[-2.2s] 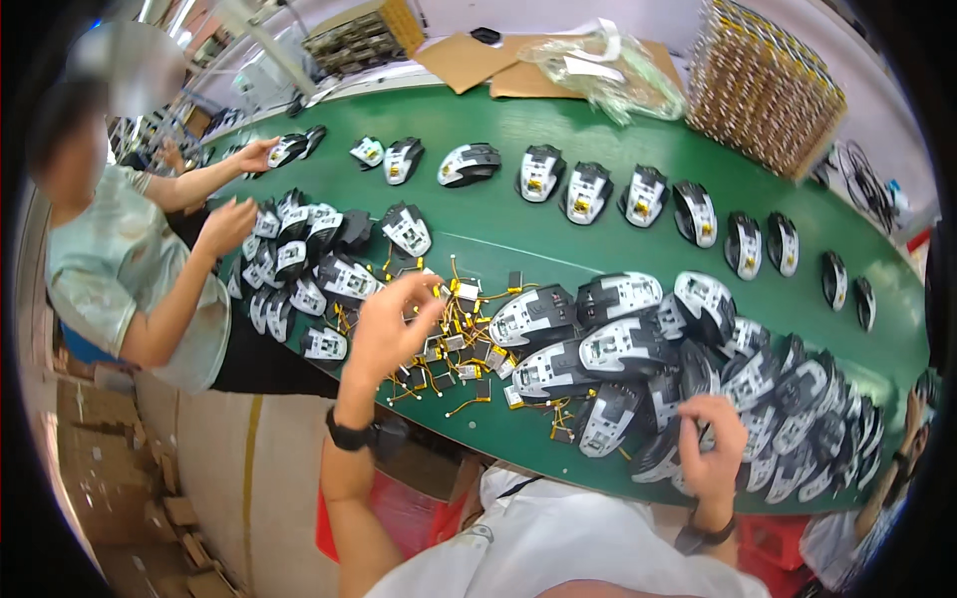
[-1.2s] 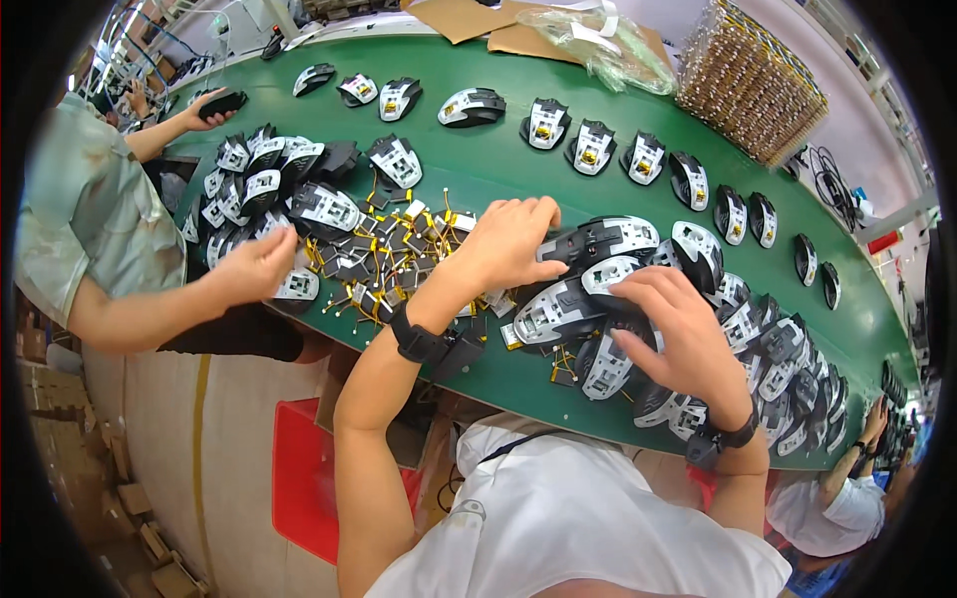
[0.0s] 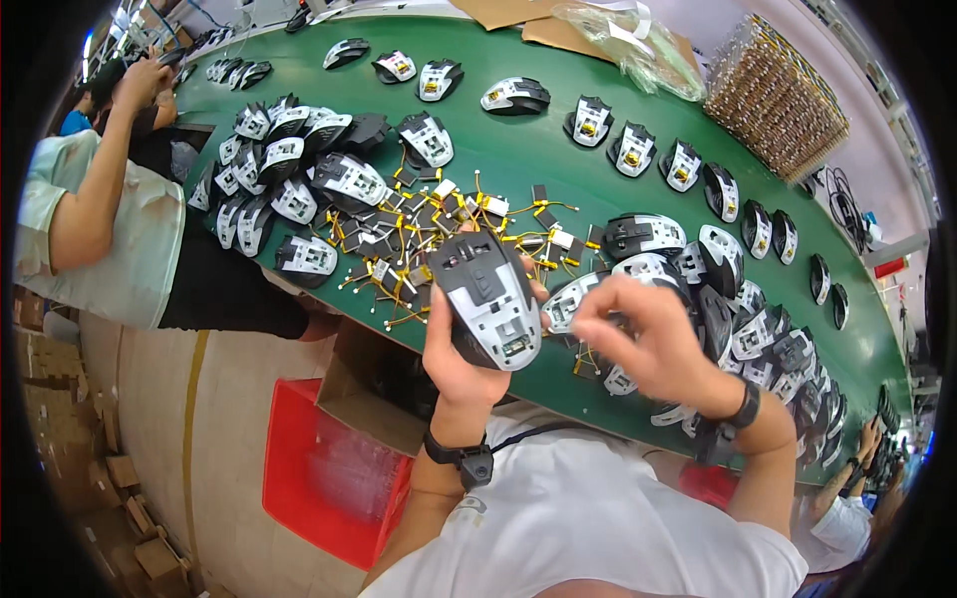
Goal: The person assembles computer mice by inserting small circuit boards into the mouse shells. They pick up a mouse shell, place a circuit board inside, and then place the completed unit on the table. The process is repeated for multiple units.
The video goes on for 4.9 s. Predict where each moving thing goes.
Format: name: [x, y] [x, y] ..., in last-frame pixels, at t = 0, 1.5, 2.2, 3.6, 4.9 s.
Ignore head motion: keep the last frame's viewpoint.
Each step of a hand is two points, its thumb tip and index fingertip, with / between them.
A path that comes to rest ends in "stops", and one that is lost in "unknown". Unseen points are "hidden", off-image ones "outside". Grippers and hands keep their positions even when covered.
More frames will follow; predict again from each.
black and silver mouse shell: [486, 299] [542, 303] [556, 299] [542, 296] [547, 293]
left hand: [426, 286]/[479, 236] [488, 281]/[548, 259] [494, 290]/[562, 249] [492, 284]/[547, 254] [503, 291]/[517, 231]
right hand: [579, 333]/[583, 323] [583, 354]/[578, 336] [596, 367]/[605, 348] [607, 361]/[596, 330] [583, 353]/[570, 361]

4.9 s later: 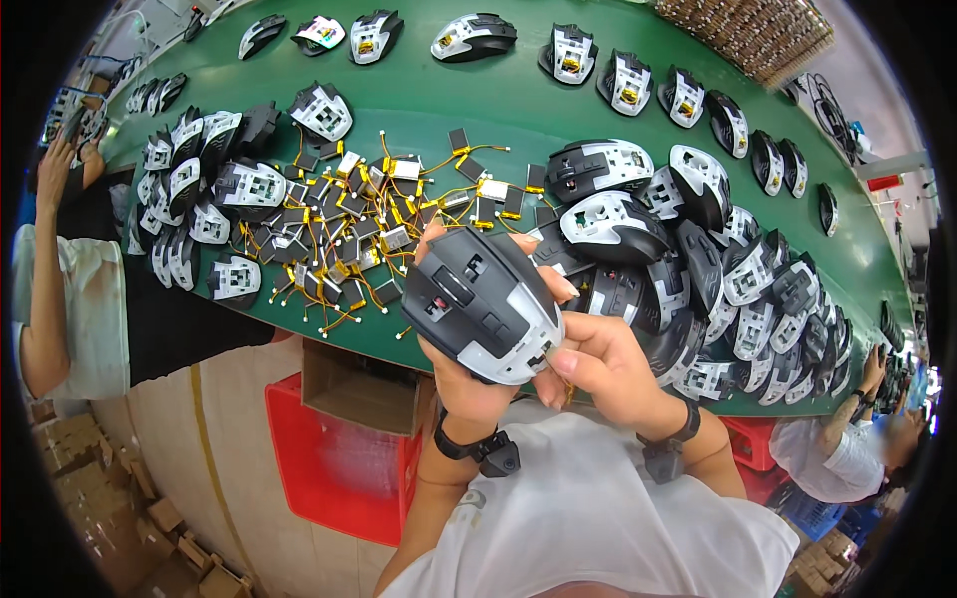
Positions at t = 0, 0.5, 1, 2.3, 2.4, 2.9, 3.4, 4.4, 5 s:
black and silver mouse shell: [481, 303] [488, 320] [466, 274] [471, 265] [474, 267] [480, 264] [515, 272] [510, 274] [492, 261]
small silver battery with yellow wires: hidden hidden [605, 282] [518, 309] [521, 309] [523, 316] [548, 325] [549, 320] [532, 297]
left hand: [416, 325]/[431, 220] [488, 338]/[428, 228] [387, 294]/[423, 206] [403, 262]/[468, 207] [403, 262]/[467, 207] [415, 261]/[478, 207] [453, 257]/[534, 220] [433, 267]/[521, 217] [417, 263]/[493, 206]
right hand: [546, 358]/[533, 364] [545, 364]/[537, 370] [593, 302]/[599, 254] [559, 349]/[539, 318] [557, 351]/[540, 321] [558, 355]/[539, 322] [582, 351]/[562, 336] [571, 332]/[576, 313] [561, 352]/[544, 316]

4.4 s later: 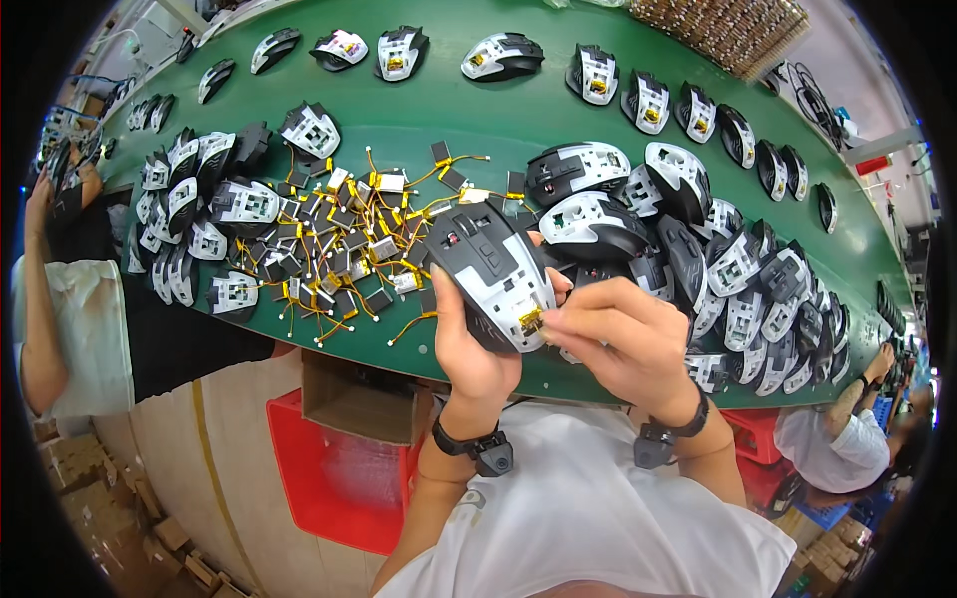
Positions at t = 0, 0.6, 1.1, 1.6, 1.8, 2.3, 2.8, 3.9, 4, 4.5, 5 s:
black and silver mouse shell: [490, 277] [472, 264] [471, 269] [467, 271] [456, 270] [463, 274] [456, 278] [488, 288] [488, 278] [482, 77] [488, 68]
small silver battery with yellow wires: [529, 318] [513, 296] [511, 307] [508, 306] [494, 304] [508, 311] [491, 313] [517, 328] [519, 321] [456, 95] [487, 81]
left hand: [417, 273]/[499, 221] [402, 270]/[471, 213] [406, 271]/[475, 216] [401, 278]/[463, 221] [389, 277]/[457, 218] [398, 282]/[455, 223] [393, 282]/[461, 227] [423, 282]/[489, 238] [428, 278]/[488, 235] [464, 55]/[463, 72] [497, 74]/[463, 76]
right hand: [552, 329]/[554, 310] [546, 351]/[525, 316] [556, 335]/[533, 312] [546, 340]/[517, 317] [546, 347]/[503, 324] [545, 342]/[509, 321] [548, 346]/[510, 329] [528, 340]/[515, 261] [527, 339]/[514, 260] [607, 345]/[606, 287] [635, 341]/[639, 302]

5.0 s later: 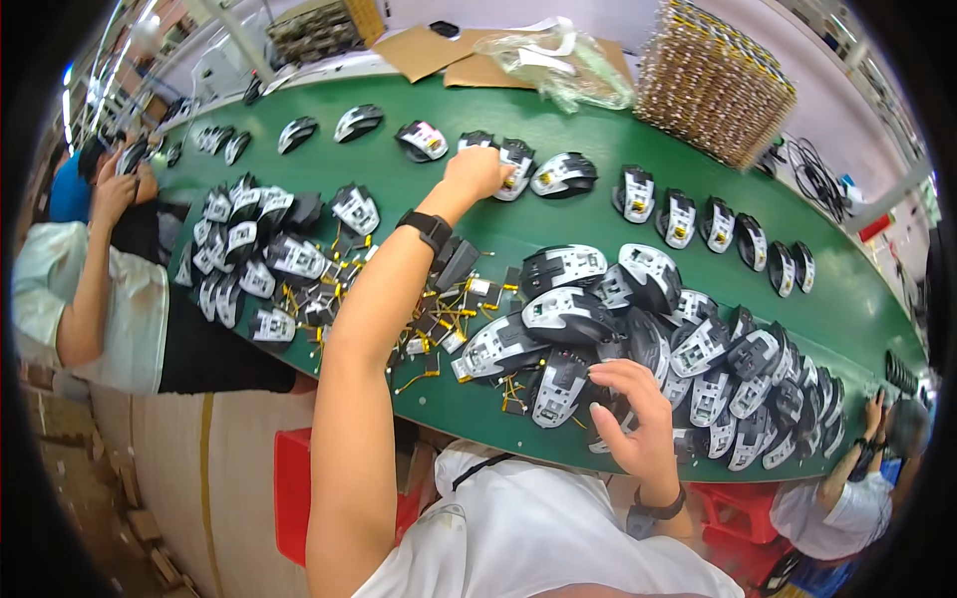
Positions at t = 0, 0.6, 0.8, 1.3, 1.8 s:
black and silver mouse shell: [570, 315] [594, 323] [594, 327] [427, 407] [428, 382]
small dark battery with yellow wires: [511, 278] [511, 278] [511, 278] [508, 247] [501, 260]
left hand: [518, 173]/[491, 171] [589, 349]/[589, 294] [592, 344]/[584, 292] [378, 389]/[436, 358] [386, 363]/[448, 334]
right hand: [595, 411]/[600, 380] [599, 402]/[598, 376] [615, 403]/[608, 376] [505, 250]/[508, 236] [533, 277]/[522, 263]

